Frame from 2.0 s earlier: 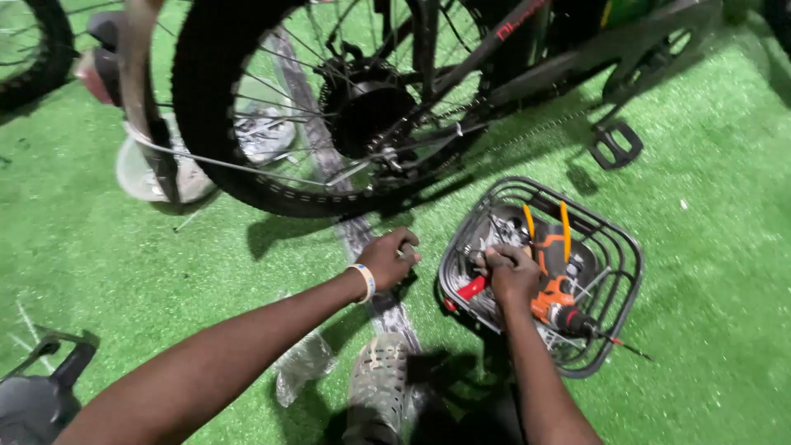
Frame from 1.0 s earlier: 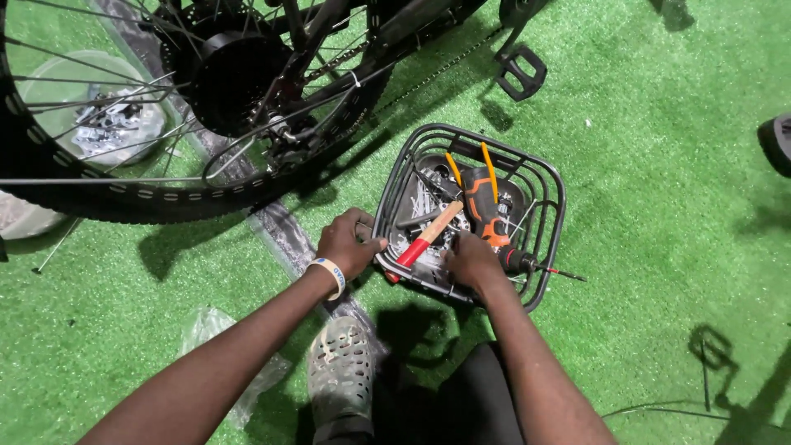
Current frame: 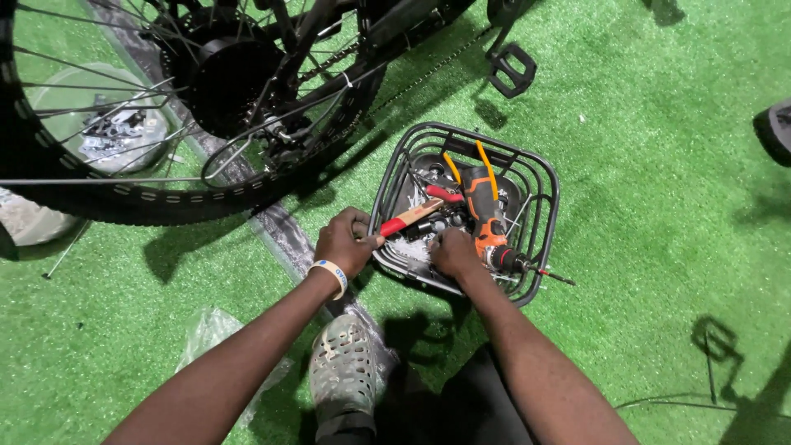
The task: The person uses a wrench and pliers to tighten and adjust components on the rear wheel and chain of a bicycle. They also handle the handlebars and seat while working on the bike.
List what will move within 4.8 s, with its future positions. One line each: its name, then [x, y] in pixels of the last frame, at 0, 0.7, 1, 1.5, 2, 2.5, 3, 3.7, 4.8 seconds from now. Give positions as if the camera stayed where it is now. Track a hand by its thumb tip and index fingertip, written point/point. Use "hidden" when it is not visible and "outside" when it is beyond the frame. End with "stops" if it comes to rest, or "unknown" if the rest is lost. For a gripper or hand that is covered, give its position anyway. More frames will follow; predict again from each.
orange and black cordless drill: [487, 224] [487, 224] [487, 224] [487, 224] [487, 224] [487, 224] [487, 224] [494, 213] [531, 219]
long silver ring wrench: hidden [453, 215] [448, 189] [316, 229] [318, 212] [340, 220] [414, 207] [402, 219] [402, 205]
left hand: [379, 242]/[369, 227] [331, 255]/[316, 236] [262, 237]/[245, 223] [245, 164]/[252, 153] [244, 175]/[255, 157] [276, 189]/[283, 190] [387, 222]/[398, 224] [388, 232]/[388, 242] [388, 225]/[387, 236]
right hand: [433, 246]/[432, 249] [441, 222]/[456, 229] [433, 185]/[434, 208] [307, 185]/[304, 175] [297, 173]/[299, 161] [340, 184]/[326, 175] [479, 204]/[480, 207] [476, 238]/[498, 238] [512, 224]/[513, 216]

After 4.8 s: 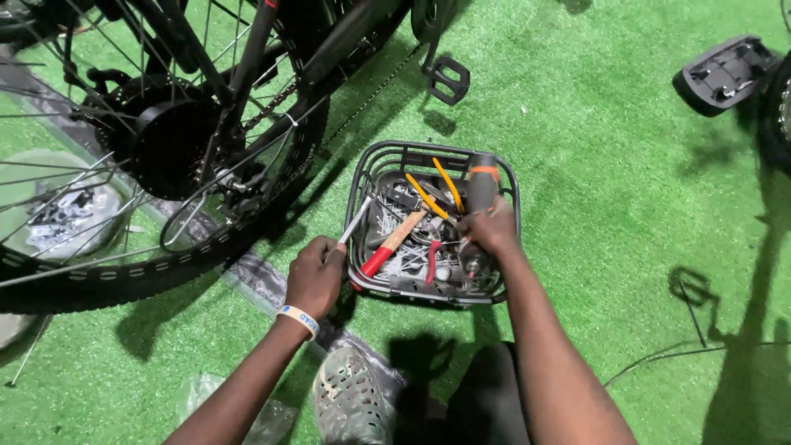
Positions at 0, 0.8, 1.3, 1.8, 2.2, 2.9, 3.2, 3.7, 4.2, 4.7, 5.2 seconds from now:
orange and black cordless drill: [481, 213] [422, 232] [413, 234] [413, 234] [413, 234] [413, 234] [413, 234] [413, 234] [410, 238] [433, 286] [443, 274]
yellow-handled pliers: [439, 198] [439, 198] [416, 200] [410, 197] [410, 197] [410, 197] [410, 197] [410, 197] [410, 197] [421, 228] [425, 224]
left hand: [341, 249]/[345, 259] [359, 240]/[361, 250] [349, 242]/[348, 246] [347, 243]/[349, 249] [347, 248]/[348, 252] [345, 247]/[347, 249] [345, 247]/[348, 249] [347, 248]/[349, 250] [358, 248]/[353, 247] [376, 254]/[370, 248] [377, 267]/[367, 253]
right hand: [469, 221]/[468, 212] [407, 249]/[420, 218] [409, 190]/[404, 181] [413, 195]/[410, 186] [410, 204]/[403, 181] [412, 195]/[416, 190] [410, 200]/[414, 196] [400, 195]/[401, 197] [398, 258]/[400, 213] [400, 272]/[406, 257] [421, 233]/[424, 223]

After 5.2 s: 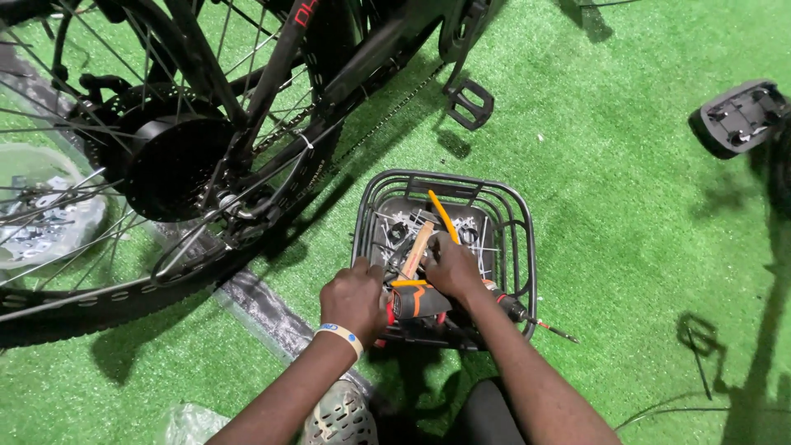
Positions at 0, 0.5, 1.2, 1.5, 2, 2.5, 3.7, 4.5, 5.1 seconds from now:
black wire basket: [445, 260] [439, 264] [440, 264] [436, 263] [436, 267] stops
hammer with red and wood handle: [410, 263] [372, 341] [366, 308] stops
yellow-handled pliers: [433, 250] [408, 259] [411, 257] [413, 248] [415, 257] [405, 260] stops
small silver wrench: hidden hidden hidden hidden hidden hidden [416, 240] [247, 281] [227, 282]
black gear cable: [162, 262] [162, 262] [162, 262] [162, 262] [162, 262] [162, 262] [162, 262] [146, 261] [156, 255]
left hand: [382, 296]/[372, 280] [392, 228]/[385, 215] [388, 273]/[391, 260] [382, 251]/[386, 232] [393, 247]/[388, 224] [392, 234]/[386, 231] [298, 294]/[293, 286] [193, 248]/[195, 232] [191, 241]/[206, 223]
right hand: [427, 259]/[431, 248] [394, 285]/[395, 262] [428, 259]/[424, 257] [424, 260]/[415, 240] [416, 257]/[418, 252] [414, 255]/[411, 251] [403, 242]/[395, 241] [232, 247]/[230, 243] [219, 247]/[234, 234]

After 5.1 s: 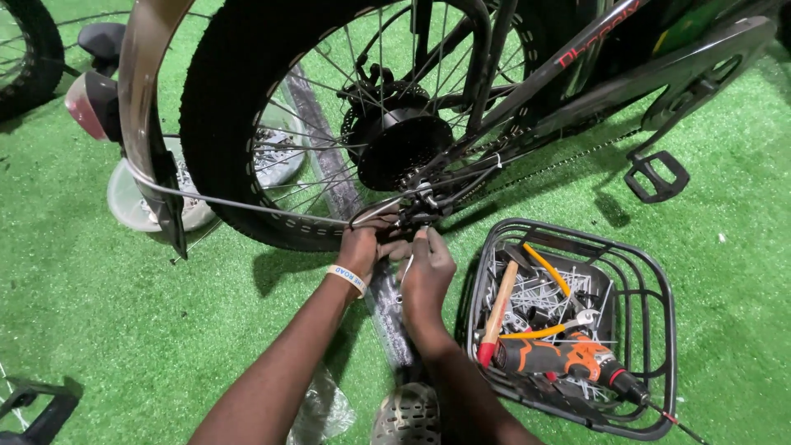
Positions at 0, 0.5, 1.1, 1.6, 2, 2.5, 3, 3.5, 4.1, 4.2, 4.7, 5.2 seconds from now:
small silver wrench: [409, 263] [417, 258] [413, 244] [410, 254] [416, 263] [434, 250] [404, 252] [410, 253] [422, 241] [425, 241] [448, 237] [483, 226]
black gear cable: [353, 221] [351, 217] [355, 217] [357, 225] [357, 221] [352, 220] [352, 219] [352, 223] [353, 227] [353, 226] [350, 224] [318, 260]
left hand: [381, 220]/[394, 210] [369, 236]/[380, 231] [387, 226]/[393, 210] [398, 226]/[400, 215] [399, 226]/[399, 214] [396, 224]/[396, 213] [395, 227]/[395, 214] [394, 230]/[395, 219] [396, 232]/[396, 220] [397, 232]/[395, 219] [387, 229]/[393, 221] [330, 270]/[331, 260]
right hand: [420, 233]/[424, 227] [428, 229]/[416, 224] [408, 236]/[414, 230] [404, 240]/[399, 240] [420, 241]/[414, 245] [427, 243]/[425, 241] [389, 242]/[393, 249] [406, 243]/[406, 240] [410, 245]/[418, 245] [413, 245]/[414, 253] [450, 246]/[449, 236] [475, 213]/[483, 216]

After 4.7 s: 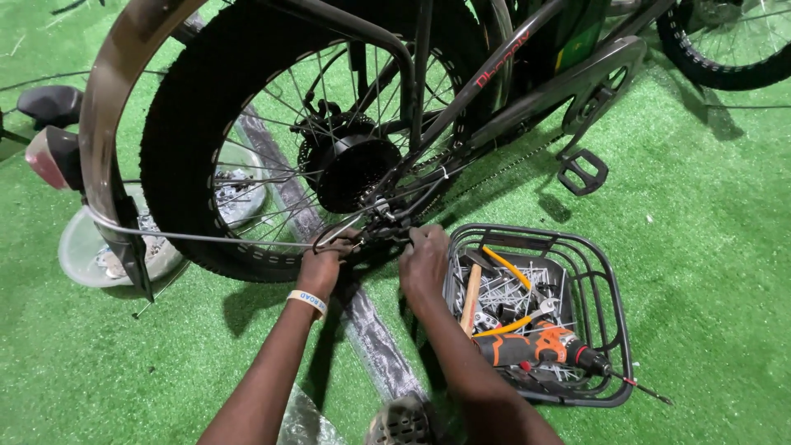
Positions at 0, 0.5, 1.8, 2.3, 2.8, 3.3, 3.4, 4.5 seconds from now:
small silver wrench: [412, 245] [440, 229] [406, 233] [408, 246] [447, 254] [457, 334] [456, 334] [472, 337]
black gear cable: [316, 244] [289, 280] [297, 261] [309, 292] [376, 282] [367, 284] [367, 280] [359, 286]
left hand: [352, 243]/[358, 235] [302, 289]/[302, 280] [264, 286]/[269, 260] [293, 311]/[309, 307] [405, 331]/[409, 322] [397, 313]/[398, 304] [400, 311]/[401, 302] [401, 322]/[398, 311]
right hand: [414, 253]/[412, 243] [432, 218]/[439, 220] [376, 218]/[363, 228] [369, 245]/[357, 242] [411, 257]/[407, 257] [450, 345]/[442, 341] [456, 338]/[447, 337] [449, 348]/[447, 347]

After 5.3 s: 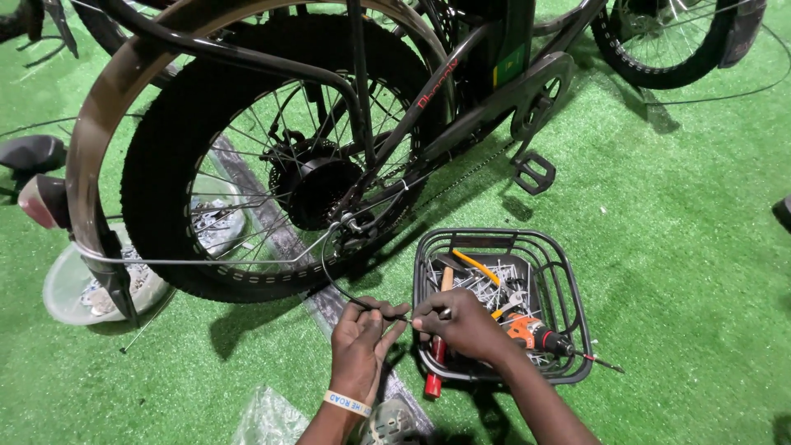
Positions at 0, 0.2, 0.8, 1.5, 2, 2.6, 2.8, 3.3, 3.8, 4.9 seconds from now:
small silver wrench: [444, 314] [447, 314] [441, 313] [438, 317] [437, 319] [451, 310] [479, 297] [474, 277] [399, 245] [404, 208]
black gear cable: [335, 286] [334, 285] [334, 285] [331, 289] [330, 289] [342, 291] [343, 270] [332, 262] [342, 230] [335, 223]
left hand: [382, 316]/[380, 308] [380, 316]/[377, 306] [375, 315]/[374, 307] [366, 322]/[368, 309] [366, 324]/[370, 313] [373, 330]/[376, 311] [342, 287]/[327, 269] [319, 268]/[324, 262] [325, 244]/[330, 235] [316, 227]/[321, 211]
right hand: [416, 325]/[417, 326] [418, 324]/[420, 328] [414, 324]/[416, 328] [412, 333]/[412, 333] [409, 334]/[412, 334] [423, 315]/[426, 313] [452, 292]/[453, 292] [443, 267]/[440, 265] [410, 191]/[401, 195] [420, 197]/[419, 191]

